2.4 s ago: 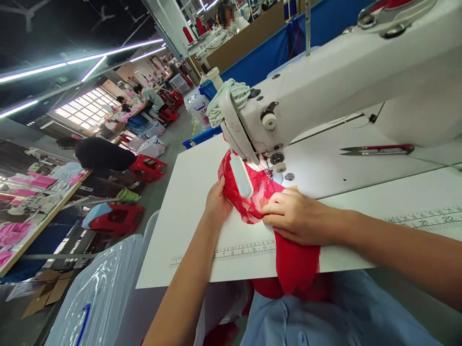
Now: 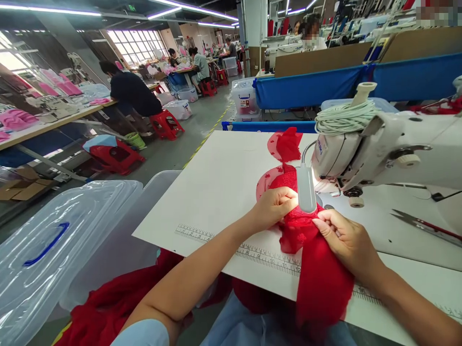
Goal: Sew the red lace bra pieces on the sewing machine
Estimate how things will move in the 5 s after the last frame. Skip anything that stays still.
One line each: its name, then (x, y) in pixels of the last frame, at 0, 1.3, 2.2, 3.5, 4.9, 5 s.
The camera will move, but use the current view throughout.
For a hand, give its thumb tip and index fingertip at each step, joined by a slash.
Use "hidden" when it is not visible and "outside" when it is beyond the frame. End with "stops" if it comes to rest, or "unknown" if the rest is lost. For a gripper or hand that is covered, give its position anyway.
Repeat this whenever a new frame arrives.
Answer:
red lace bra piece: (287, 207) (271, 192) hidden (273, 191) (296, 209) (295, 208)
left hand: (302, 205)/(294, 208) (280, 189)/(270, 194) unknown
right hand: (316, 221)/(321, 231) (307, 244)/(295, 243) (309, 242)/(300, 246) (311, 236)/(303, 240) (318, 224)/(312, 216) (316, 226)/(313, 216)

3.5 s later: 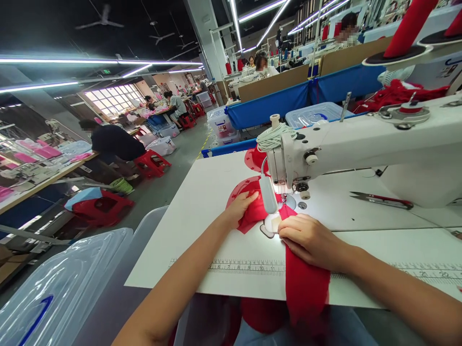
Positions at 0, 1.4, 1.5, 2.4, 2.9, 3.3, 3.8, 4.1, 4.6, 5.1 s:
red lace bra piece: (256, 160) (256, 160) (256, 160) (256, 160) (256, 160) (256, 160) (256, 160) (247, 154) (243, 153) (243, 157)
red lace bra piece: (250, 203) (268, 214) (268, 213) (265, 215) (265, 219) (265, 216) (246, 189) (257, 184) (254, 177) (254, 179)
red lace bra piece: (306, 271) (304, 271) (303, 269) (316, 266) (316, 268) (316, 267) (299, 230) (293, 221) (315, 254) (317, 261)
left hand: (263, 194)/(263, 199) (278, 216)/(269, 227) unknown
right hand: (287, 234)/(282, 240) (288, 222)/(285, 216) (287, 224)/(286, 216) (290, 233)/(283, 235) (291, 232)/(287, 239) (289, 232)/(286, 239) (288, 233)/(278, 234) (288, 228)/(279, 231) (301, 212)/(293, 215) (327, 237)/(339, 245)

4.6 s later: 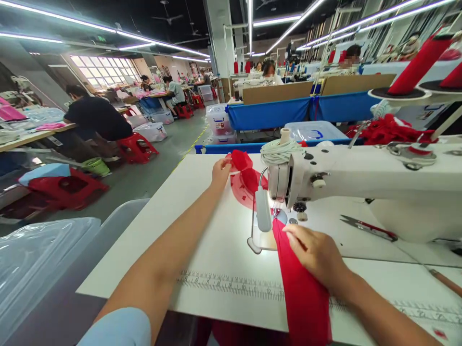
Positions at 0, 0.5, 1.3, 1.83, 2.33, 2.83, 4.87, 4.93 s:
red lace bra piece: (303, 284) (304, 291) (310, 283) (297, 296) (298, 279) (301, 285) (295, 291) (296, 291)
left hand: (234, 165)/(233, 162) (271, 279)/(280, 273) (277, 250)/(277, 256) (289, 266)/(290, 277) (278, 261)/(287, 263) (272, 263)/(269, 289) (271, 241)/(271, 247) (270, 241)/(270, 247)
right hand: (293, 235)/(284, 235) (316, 265)/(327, 275) (317, 253)/(320, 243) (307, 280)/(309, 270) (297, 246)/(296, 243) (305, 251)/(308, 254) (285, 238)/(295, 252) (285, 238)/(296, 251)

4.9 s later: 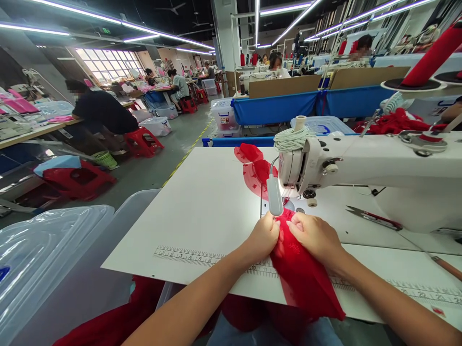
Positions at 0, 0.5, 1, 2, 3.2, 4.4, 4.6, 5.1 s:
red lace bra piece: (303, 267) (302, 268) (298, 267) (298, 255) (297, 257) (298, 254) (298, 255) (297, 258)
right hand: (293, 223)/(304, 233) (308, 233)/(303, 239) (304, 230)/(293, 233) (305, 226)/(293, 235) (310, 230)/(298, 235) stops

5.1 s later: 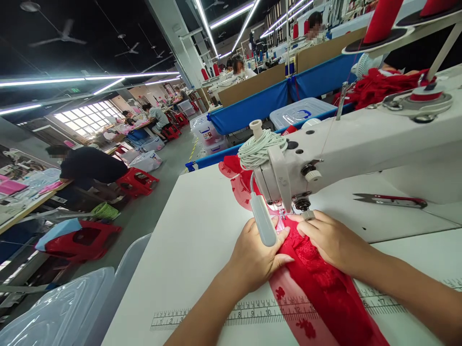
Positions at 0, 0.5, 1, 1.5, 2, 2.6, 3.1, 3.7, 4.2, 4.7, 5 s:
red lace bra piece: (318, 286) (318, 288) (319, 287) (322, 286) (321, 283) (320, 282) (317, 280) (319, 282) (319, 281) (319, 278) (315, 271)
left hand: (298, 261)/(286, 233) (294, 260)/(286, 231) (301, 270)/(289, 244) (310, 292)/(292, 242) (314, 296)/(290, 237) (311, 286)/(290, 232) (307, 275)/(290, 238) (308, 273)/(290, 239) (319, 293)/(293, 238) (322, 296)/(291, 234) (317, 283)/(289, 230)
right hand: (323, 238)/(310, 247) (323, 237)/(313, 246) (321, 240)/(298, 245) (324, 238)/(301, 244) (322, 236)/(298, 238) (324, 237)/(296, 240) (320, 234)/(312, 250) (312, 238)/(308, 251) (315, 236)/(311, 251) (315, 232)/(310, 246) (320, 230)/(297, 235)

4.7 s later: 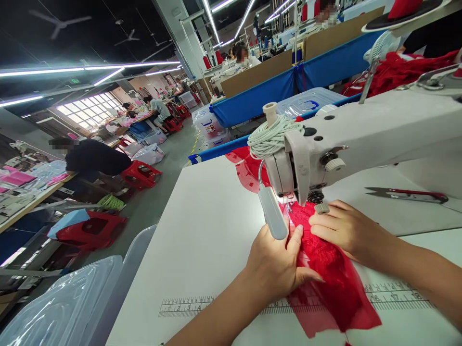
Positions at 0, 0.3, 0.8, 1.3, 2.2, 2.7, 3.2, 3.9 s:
red lace bra piece: (329, 271) (325, 264) (324, 267) (323, 266) (322, 267) (318, 260) stops
left hand: (333, 289)/(299, 227) (326, 277)/(296, 223) (325, 272)/(301, 238) (325, 279)/(301, 231) (328, 285)/(302, 231) (318, 271)/(298, 226) (321, 266)/(296, 232) (322, 275)/(298, 229)
right hand: (325, 225)/(318, 240) (330, 224)/(305, 228) (334, 232)/(308, 243) (337, 238)/(311, 244) (338, 237)/(318, 240) (337, 232)/(319, 237) (338, 232)/(313, 242) (336, 232)/(314, 241)

